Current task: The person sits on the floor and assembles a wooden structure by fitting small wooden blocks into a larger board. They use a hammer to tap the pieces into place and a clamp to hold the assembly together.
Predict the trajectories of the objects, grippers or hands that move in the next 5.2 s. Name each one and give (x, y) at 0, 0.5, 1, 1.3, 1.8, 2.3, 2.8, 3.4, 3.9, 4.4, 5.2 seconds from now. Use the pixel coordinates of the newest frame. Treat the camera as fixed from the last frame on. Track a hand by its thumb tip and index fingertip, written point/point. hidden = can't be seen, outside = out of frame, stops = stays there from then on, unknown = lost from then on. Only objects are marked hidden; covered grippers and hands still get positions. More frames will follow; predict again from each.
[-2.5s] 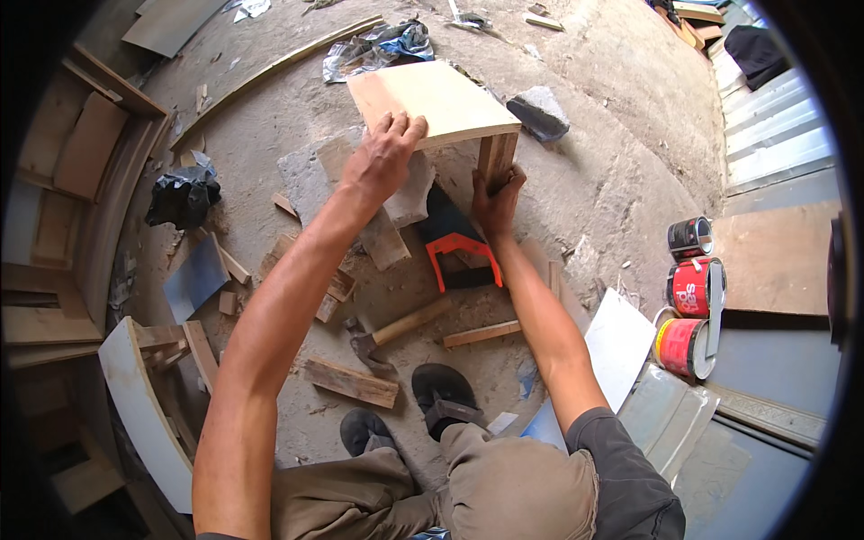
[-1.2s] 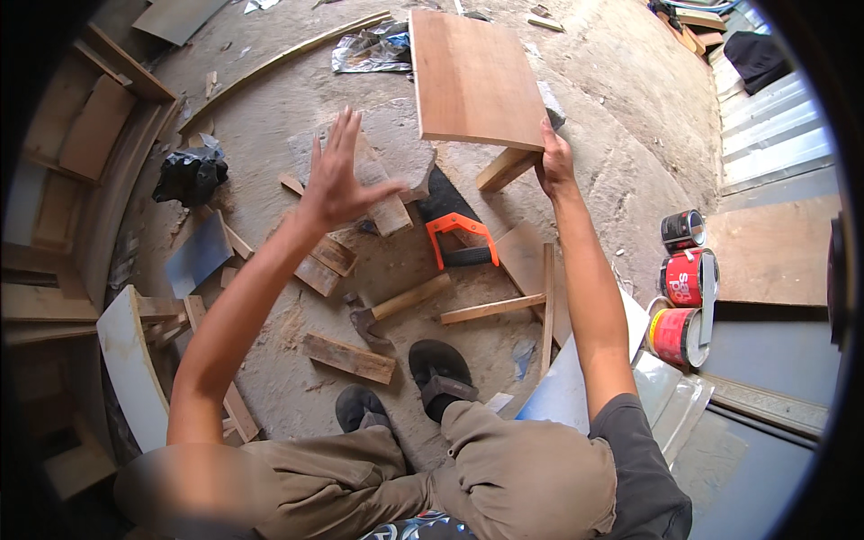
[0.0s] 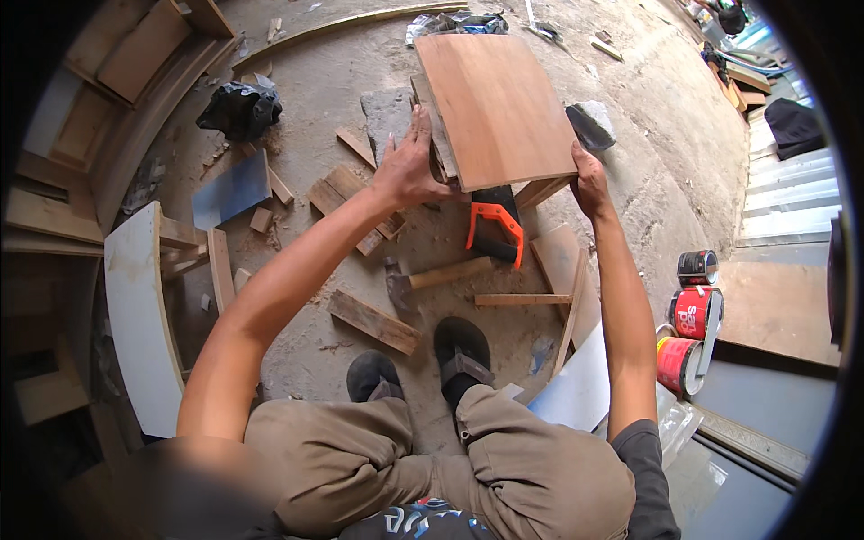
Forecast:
plywood board: (494, 108) (490, 107) (490, 107) (497, 118) (496, 128) (499, 126) (500, 130) (494, 128) (498, 130) stops
left hand: (460, 193)/(422, 109) (446, 189)/(418, 119) (458, 192)/(438, 104) (454, 176)/(436, 104) (446, 199)/(440, 107) (469, 219)/(468, 134) (439, 185)/(424, 106) (447, 188)/(418, 135) (426, 171)/(410, 116) (434, 186)/(429, 140) (397, 200)/(406, 170)
right hand: (579, 146)/(556, 140) (574, 141)/(553, 138) (574, 143)/(553, 144) (581, 158)/(557, 160) (584, 167)/(560, 162) (581, 172)/(572, 165) (583, 172)/(570, 166) (575, 183)/(564, 172) (602, 176)/(570, 168) (581, 188)/(569, 181) (604, 203)/(612, 192)

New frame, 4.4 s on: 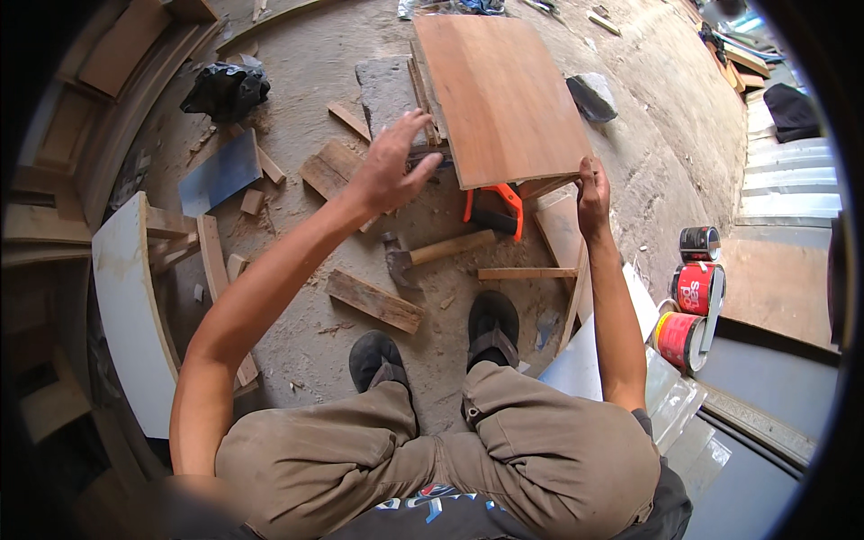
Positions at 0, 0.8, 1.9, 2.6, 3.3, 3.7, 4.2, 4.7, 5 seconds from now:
weathered wooden block: (374, 301) (374, 301) (386, 262) (444, 212) (462, 199) (463, 202) (460, 200) stops
left hand: (434, 156)/(427, 109) (395, 172)/(404, 141) (371, 301)/(367, 261) (414, 194)/(417, 185) (468, 164)/(472, 166) (464, 163)/(465, 162) (465, 162)/(462, 155) (463, 165)/(463, 174) (461, 164)/(461, 174)
right hand: (585, 159)/(571, 152) (610, 174)/(616, 163) (412, 313)/(425, 245) (435, 230)/(454, 197) (448, 209)/(469, 189) (448, 210)/(471, 179) (447, 211)/(462, 175) (459, 217)/(462, 174) (437, 213)/(468, 169)

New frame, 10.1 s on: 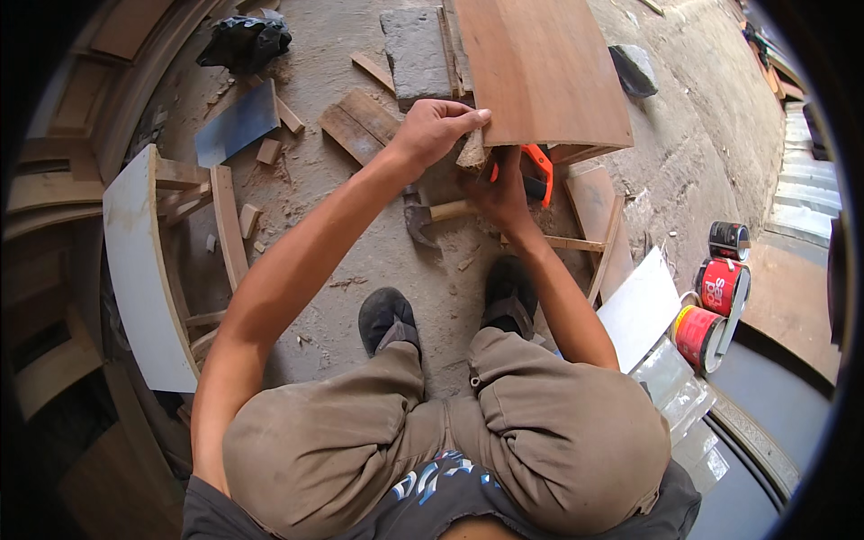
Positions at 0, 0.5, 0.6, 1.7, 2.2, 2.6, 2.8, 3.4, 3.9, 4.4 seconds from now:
weathered wooden block: (474, 154) (484, 151) (484, 152) (483, 155) (493, 154) stops
right hand: (459, 174)/(490, 122) (479, 170)/(488, 132) (480, 171)/(487, 134) (495, 158)/(489, 129) (471, 152)/(498, 121) (475, 153)/(502, 124) (474, 155)/(501, 126) (470, 155)/(501, 125) (468, 159)/(501, 125) (465, 161)/(499, 124)

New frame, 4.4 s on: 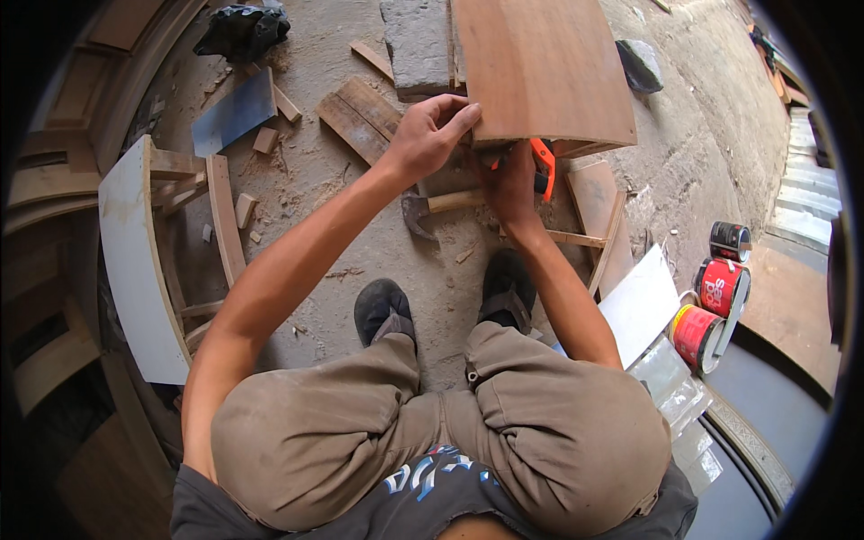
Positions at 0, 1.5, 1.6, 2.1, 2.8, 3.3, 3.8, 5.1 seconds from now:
plywood board: (543, 62) (541, 60) (537, 59) (538, 60) (540, 59) (531, 42) stops
weathered wooden block: (490, 147) (515, 184) (530, 180) (537, 179) (541, 201) (449, 256) (342, 197) (363, 201)
claw hammer with wooden handle: (447, 202) (447, 202) (447, 202) (447, 202) (447, 202) (447, 202) (446, 207) (409, 190)
left hand: (475, 110)/(480, 110) (492, 108)/(490, 112) (489, 107)/(487, 112) (487, 107)/(487, 113) (493, 101)/(482, 97) (451, 270)/(467, 219) (363, 211)/(352, 184) (376, 216)/(360, 173)
right hand: (464, 152)/(500, 115) (569, 171)/(550, 154) (578, 175)/(548, 158) (569, 179)/(543, 164) (536, 176)/(495, 182) (453, 213)/(431, 228) (460, 217)/(462, 200) (415, 211)/(429, 206)

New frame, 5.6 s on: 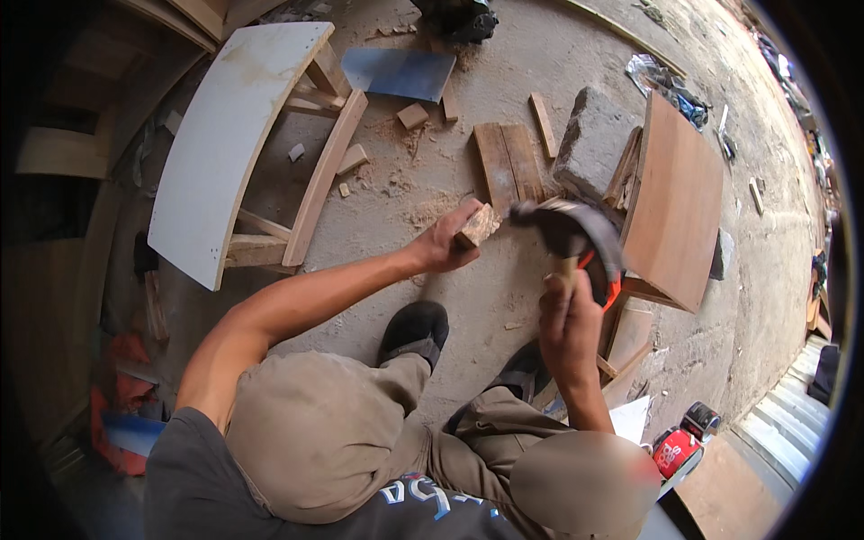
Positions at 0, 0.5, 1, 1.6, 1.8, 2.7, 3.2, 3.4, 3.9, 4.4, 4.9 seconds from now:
plywood board: (675, 202) (675, 202) (675, 202) (675, 202) (675, 202) (675, 202) (675, 202) (678, 214) (676, 221) stops
weathered wooden block: (477, 227) (474, 230) (479, 230) (464, 226) (478, 244) (580, 258) (593, 254) (595, 256) (593, 260) stops
claw hammer with wooden handle: (567, 256) (547, 252) (578, 244) (519, 307) stops
left hand: (473, 251)/(481, 210) (475, 248)/(485, 206) (472, 248)/(487, 220) (466, 222)/(503, 204) (483, 246)/(519, 239) (580, 274)/(594, 246) (602, 236)/(607, 225) (625, 232)/(618, 232) (614, 238)/(607, 236) (617, 244)/(614, 242) (609, 239)/(605, 241)
right hand: (555, 278)/(555, 285) (537, 269)/(546, 269) (543, 261)/(553, 273) (519, 318)/(537, 299) (538, 292)/(563, 264) (565, 278)/(599, 256) (570, 257)/(610, 246) stops

